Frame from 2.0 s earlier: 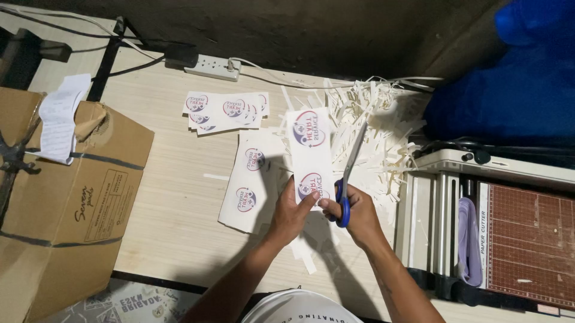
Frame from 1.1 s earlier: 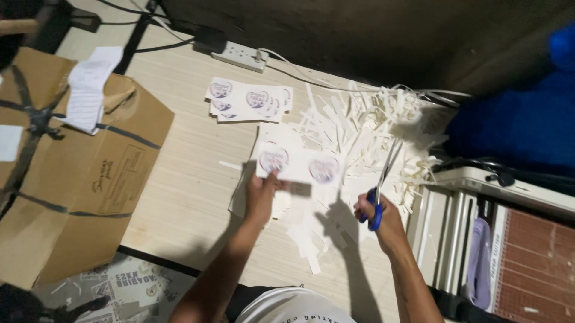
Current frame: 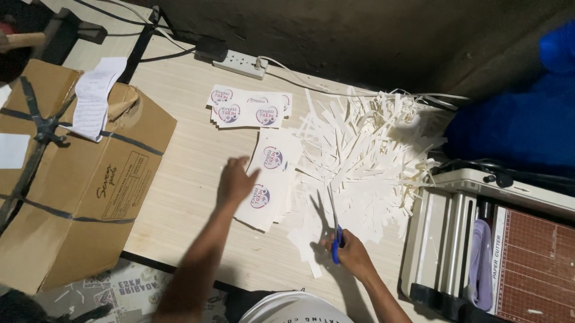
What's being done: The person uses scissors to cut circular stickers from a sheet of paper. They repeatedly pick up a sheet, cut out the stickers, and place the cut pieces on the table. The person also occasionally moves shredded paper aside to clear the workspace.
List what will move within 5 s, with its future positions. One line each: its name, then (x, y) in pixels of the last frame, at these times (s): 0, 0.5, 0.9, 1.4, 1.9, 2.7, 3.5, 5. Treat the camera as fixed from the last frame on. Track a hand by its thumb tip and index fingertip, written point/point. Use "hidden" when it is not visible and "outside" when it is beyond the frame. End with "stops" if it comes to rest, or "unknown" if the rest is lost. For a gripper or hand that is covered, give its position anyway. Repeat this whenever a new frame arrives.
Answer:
white sheet with two round logos: (266, 179) (269, 204) (264, 207) (259, 220) (260, 236) (268, 238) (258, 232) (269, 230)
left hand: (260, 171)/(247, 158) (268, 188)/(244, 173) (256, 179)/(245, 171) (252, 180)/(245, 174) (255, 193)/(246, 187) (256, 193)/(247, 186) (260, 195)/(251, 188) (275, 207)/(257, 191)

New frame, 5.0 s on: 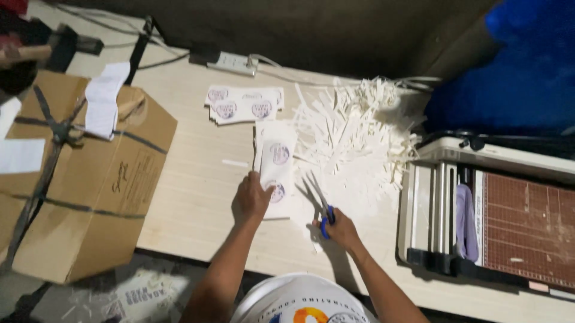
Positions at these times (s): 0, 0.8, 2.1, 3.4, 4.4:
blue-handled scissors: (326, 207) (343, 183) (322, 205) (336, 187) (376, 171)
white sheet with two round logos: (278, 176) (286, 165) (268, 154) (291, 151) (314, 163)
left hand: (273, 188)/(256, 175) (295, 182)/(293, 177) (307, 160)/(304, 152) (324, 165)/(322, 159) (321, 198)/(322, 192)
right hand: (314, 221)/(329, 220) (321, 194)/(324, 201) (301, 225)/(307, 224) (318, 200)/(321, 207) (353, 178)/(354, 174)

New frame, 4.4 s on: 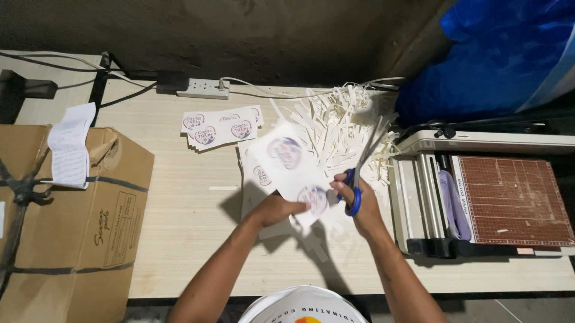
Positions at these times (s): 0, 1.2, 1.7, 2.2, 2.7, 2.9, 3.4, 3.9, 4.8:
blue-handled scissors: (356, 172) (310, 209) (312, 203) (311, 203) (316, 196) (316, 196) (316, 195) (320, 186) (324, 177)
white sheet with two round logos: (295, 174) (278, 127) (285, 129) (285, 129) (291, 138) (291, 138) (290, 139) (296, 148) (300, 151)
left hand: (307, 208)/(308, 200) (280, 153)/(275, 144) (286, 155)/(283, 145) (287, 154)/(281, 145) (294, 164)/(290, 151) (293, 164)/(290, 151) (294, 166)/(289, 152) (298, 174)/(296, 162) (301, 178)/(298, 164)
right hand: (336, 183)/(336, 179) (297, 230)/(300, 230) (297, 223)/(302, 226) (298, 221)/(304, 228) (300, 213)/(304, 218) (300, 212)/(305, 218) (299, 212)/(306, 219) (303, 200)/(306, 206) (306, 184)/(304, 189)

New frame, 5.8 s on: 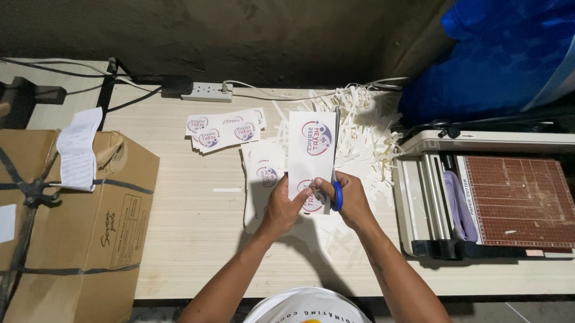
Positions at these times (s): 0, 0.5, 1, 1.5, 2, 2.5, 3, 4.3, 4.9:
blue-handled scissors: (335, 170) (371, 151) (365, 159) (322, 189) (314, 200) (314, 200) (319, 189) (348, 170) (328, 184)
white sheet with two round logos: (312, 163) (317, 182) (297, 165) (254, 165) (256, 160) (255, 160) (267, 170) (289, 158) (290, 135)
left hand: (312, 190)/(308, 176) (302, 204)/(302, 184) (282, 183)/(287, 171) (294, 166)/(294, 160) (296, 162)/(297, 159) (296, 162)/(297, 158) (305, 173)/(305, 168) (298, 197)/(292, 203) (297, 172)/(293, 161)
right hand: (316, 180)/(315, 183) (347, 163)/(352, 167) (341, 173)/(342, 174) (307, 209)/(310, 206) (299, 220)/(304, 223) (300, 218)/(305, 223) (303, 207)/(307, 211) (327, 189)/(328, 185) (313, 199)/(313, 197)

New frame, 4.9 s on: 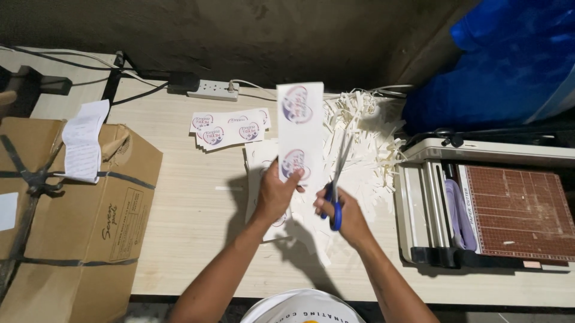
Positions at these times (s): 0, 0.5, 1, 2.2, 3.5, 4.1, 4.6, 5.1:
blue-handled scissors: (334, 185) (314, 201) (316, 200) (322, 190) (331, 182) (334, 177) (339, 172) (338, 172)
white sheet with two round logos: (299, 135) (291, 117) (297, 116) (305, 129) (311, 143) (316, 148) (318, 153) (319, 155)
left hand: (304, 171)/(301, 161) (298, 156)/(292, 146) (301, 156)/(297, 146) (309, 166)/(305, 152) (316, 180)/(312, 171) (316, 185)/(312, 173) (316, 194)/(316, 177) (320, 192)/(317, 177)
right hand: (318, 200)/(318, 197) (301, 221)/(304, 221) (303, 218)/(305, 222) (306, 208)/(311, 213) (313, 196)/(315, 202) (315, 190)/(316, 196) (320, 181)/(317, 181) (318, 181)/(318, 183)

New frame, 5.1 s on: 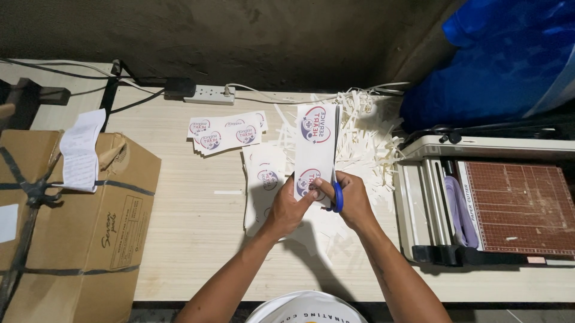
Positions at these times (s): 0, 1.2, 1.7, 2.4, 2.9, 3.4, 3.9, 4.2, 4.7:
blue-handled scissors: (335, 170) (332, 180) (347, 185) (344, 204) (340, 209) (342, 211) (341, 210) (338, 213) (335, 195)
white sheet with two round logos: (315, 154) (308, 160) (293, 195) (239, 156) (229, 143) stops
white sheet with two round logos: (268, 196) (268, 196) (268, 196) (268, 196) (268, 196) (268, 196) (266, 202) (258, 202) (268, 196)
left hand: (317, 191)/(314, 176) (306, 182)/(302, 165) (272, 189)/(270, 183) (227, 167)/(225, 165) (214, 158)/(205, 161) (284, 229)/(257, 205) (273, 224)/(251, 200) (271, 215)/(265, 206) (300, 219)/(299, 209)
right hand: (315, 180)/(315, 183) (317, 202)/(318, 200) (334, 203)/(337, 203) (331, 216)/(340, 218) (332, 223)/(345, 227) (333, 225)/(347, 229) (334, 224)/(346, 227) (323, 223)/(331, 224) (316, 210)/(323, 214)

